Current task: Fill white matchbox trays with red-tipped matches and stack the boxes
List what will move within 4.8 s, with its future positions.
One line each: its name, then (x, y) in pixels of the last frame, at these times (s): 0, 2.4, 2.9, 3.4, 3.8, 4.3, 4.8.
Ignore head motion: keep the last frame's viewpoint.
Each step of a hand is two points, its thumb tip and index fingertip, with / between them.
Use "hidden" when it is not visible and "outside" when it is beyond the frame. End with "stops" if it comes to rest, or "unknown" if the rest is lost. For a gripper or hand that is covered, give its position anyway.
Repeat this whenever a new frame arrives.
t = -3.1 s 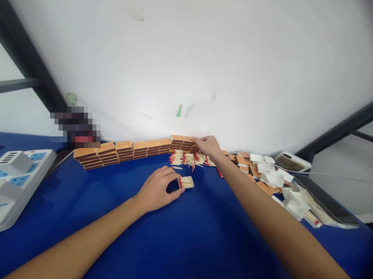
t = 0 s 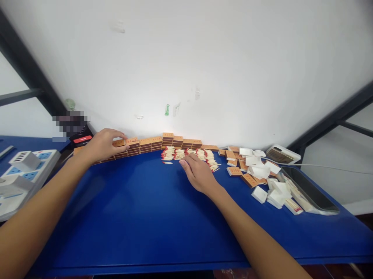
orange matchbox sleeve: (119, 143) (86, 149) stops
left hand: (130, 145)/(127, 141) (98, 152)/(93, 138) (93, 154)/(89, 141) (94, 153)/(88, 139) (136, 150)/(136, 152) (151, 167)/(153, 168) (151, 168)/(152, 169)
right hand: (181, 160)/(180, 166) (181, 161)/(183, 169) (181, 161)/(184, 170) (182, 161)/(185, 168) (184, 162)/(185, 166) (236, 148)/(241, 152) (240, 149)/(246, 151)

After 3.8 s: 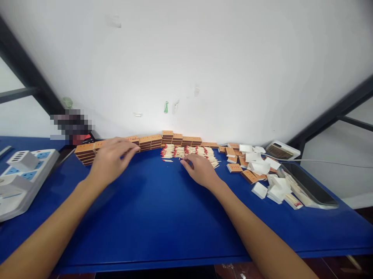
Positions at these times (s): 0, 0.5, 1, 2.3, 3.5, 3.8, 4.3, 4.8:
white matchbox tray: (245, 148) hidden hidden (173, 179) (159, 168) stops
left hand: (135, 148)/(135, 151) (151, 165)/(152, 166) (151, 166)/(152, 167) (171, 194)/(168, 175) (157, 175)/(159, 168) (159, 175)/(161, 169) stops
right hand: (183, 160)/(185, 163) (235, 145)/(240, 149) (239, 146)/(246, 148) (178, 180)/(169, 175) (166, 167)/(169, 169) (164, 171)/(168, 173) (164, 173)/(169, 174) (167, 173)/(167, 176)

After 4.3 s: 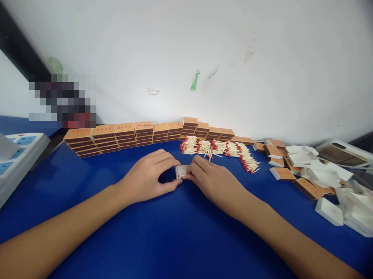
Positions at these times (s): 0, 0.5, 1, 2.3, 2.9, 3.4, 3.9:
small bunch of red-tipped matches: hidden hidden hidden (209, 157) (194, 166) (186, 179) (188, 179)
right hand: (186, 174)/(191, 175) (191, 174)/(190, 178) (191, 175)/(188, 176) (214, 152)/(212, 153) (199, 169)/(197, 170) (194, 177)/(189, 178) (197, 172)/(193, 173)

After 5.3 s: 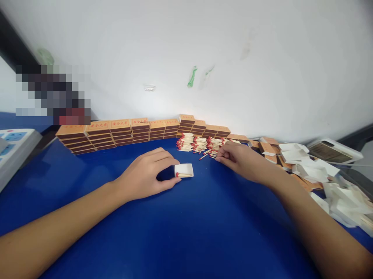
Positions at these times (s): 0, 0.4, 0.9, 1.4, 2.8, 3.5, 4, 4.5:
small bunch of red-tipped matches: (214, 157) (214, 157) (213, 158) (190, 168) hidden hidden hidden hidden
right hand: (218, 157)/(224, 162) (218, 155)/(224, 161) (216, 156)/(223, 161) (196, 166)/(196, 168) (215, 155)/(217, 160) stops

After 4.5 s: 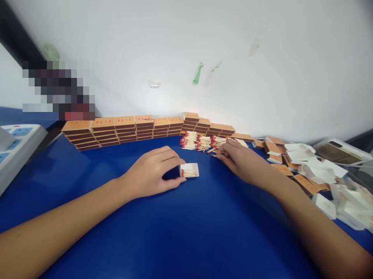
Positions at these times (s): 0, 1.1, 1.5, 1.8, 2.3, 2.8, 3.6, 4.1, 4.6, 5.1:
small bunch of red-tipped matches: (216, 156) (214, 150) (210, 151) (209, 151) (190, 169) hidden hidden hidden hidden hidden
right hand: (219, 153)/(221, 158) (217, 150)/(212, 149) (213, 149)/(212, 151) (213, 149)/(213, 152) (195, 167)/(194, 169) (205, 161)/(205, 162) (226, 157)/(230, 161) (223, 158)/(226, 162) (223, 159)/(230, 165) (224, 162)/(229, 168)

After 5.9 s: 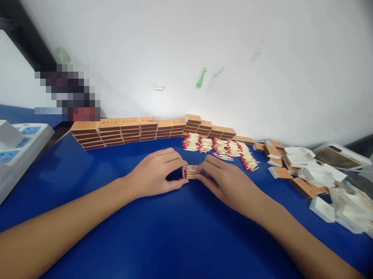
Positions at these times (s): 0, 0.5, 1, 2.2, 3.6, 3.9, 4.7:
small bunch of red-tipped matches: hidden hidden (226, 159) (224, 160) (194, 173) hidden hidden
right hand: (198, 173)/(198, 175) (209, 163)/(207, 167) (230, 160)/(232, 164) (231, 160)/(233, 164) (204, 168)/(204, 172) (231, 154)/(231, 158) (234, 156)/(236, 159)

